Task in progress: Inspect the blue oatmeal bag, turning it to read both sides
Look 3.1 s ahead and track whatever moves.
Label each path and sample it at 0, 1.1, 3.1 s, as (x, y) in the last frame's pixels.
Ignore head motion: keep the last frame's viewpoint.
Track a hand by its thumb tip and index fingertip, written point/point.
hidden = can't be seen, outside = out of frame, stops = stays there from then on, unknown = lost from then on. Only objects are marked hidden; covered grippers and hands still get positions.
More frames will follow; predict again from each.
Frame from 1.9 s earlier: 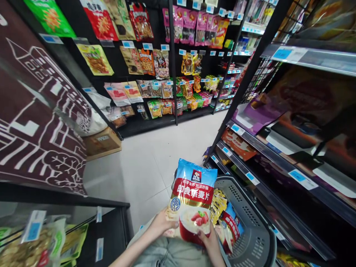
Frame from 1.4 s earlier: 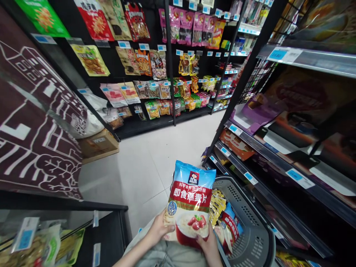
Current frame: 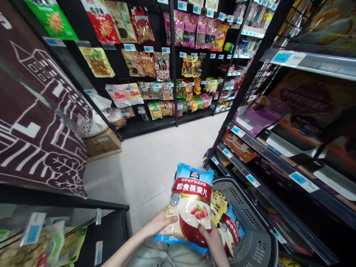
blue oatmeal bag: (189, 208) (172, 214) (191, 212)
left hand: (177, 218)/(183, 206) (161, 209)/(168, 210) (183, 234)/(185, 209)
right hand: (201, 224)/(202, 219) (187, 210)/(191, 205) (209, 220)/(207, 214)

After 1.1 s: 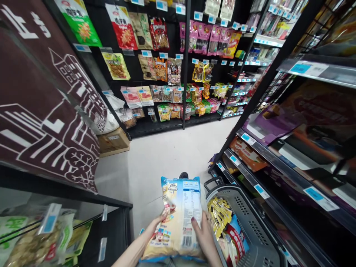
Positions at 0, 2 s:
blue oatmeal bag: (178, 219) (198, 219)
left hand: (168, 213)/(175, 214) (191, 241)/(193, 216)
right hand: (194, 217)/(197, 211) (216, 230)/(213, 223)

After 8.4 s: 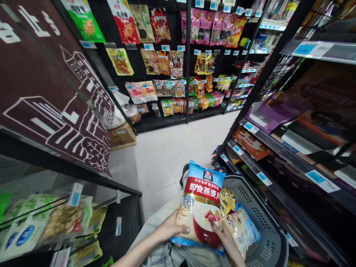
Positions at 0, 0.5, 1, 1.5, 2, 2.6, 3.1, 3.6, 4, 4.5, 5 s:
blue oatmeal bag: (201, 207) (201, 210) (200, 210) (201, 209) (203, 209) (214, 203) (188, 214) (185, 215) (195, 212) (198, 210) (200, 211)
left hand: (190, 230)/(191, 211) (189, 230)/(189, 212) (186, 230)/(188, 215) (187, 236)/(188, 216) (187, 244)/(189, 219) (205, 242)/(207, 238) (171, 208)/(181, 216) (174, 227)/(181, 215) (182, 226)/(190, 206) (184, 210)/(190, 211) (186, 242)/(193, 210)
right hand: (214, 222)/(213, 215) (214, 237)/(215, 233) (215, 247)/(214, 240) (217, 256)/(217, 242) (218, 255)/(219, 242) (242, 212)/(239, 204) (157, 248)/(156, 242) (201, 216)/(203, 214) (212, 216)/(211, 205) (211, 213)/(214, 202) (214, 214)/(214, 207)

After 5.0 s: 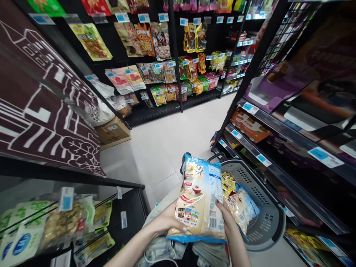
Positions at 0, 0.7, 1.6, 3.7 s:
left hand: (187, 235)/(193, 200) (192, 239)/(197, 202) (187, 243)/(196, 203) (201, 245)/(206, 200)

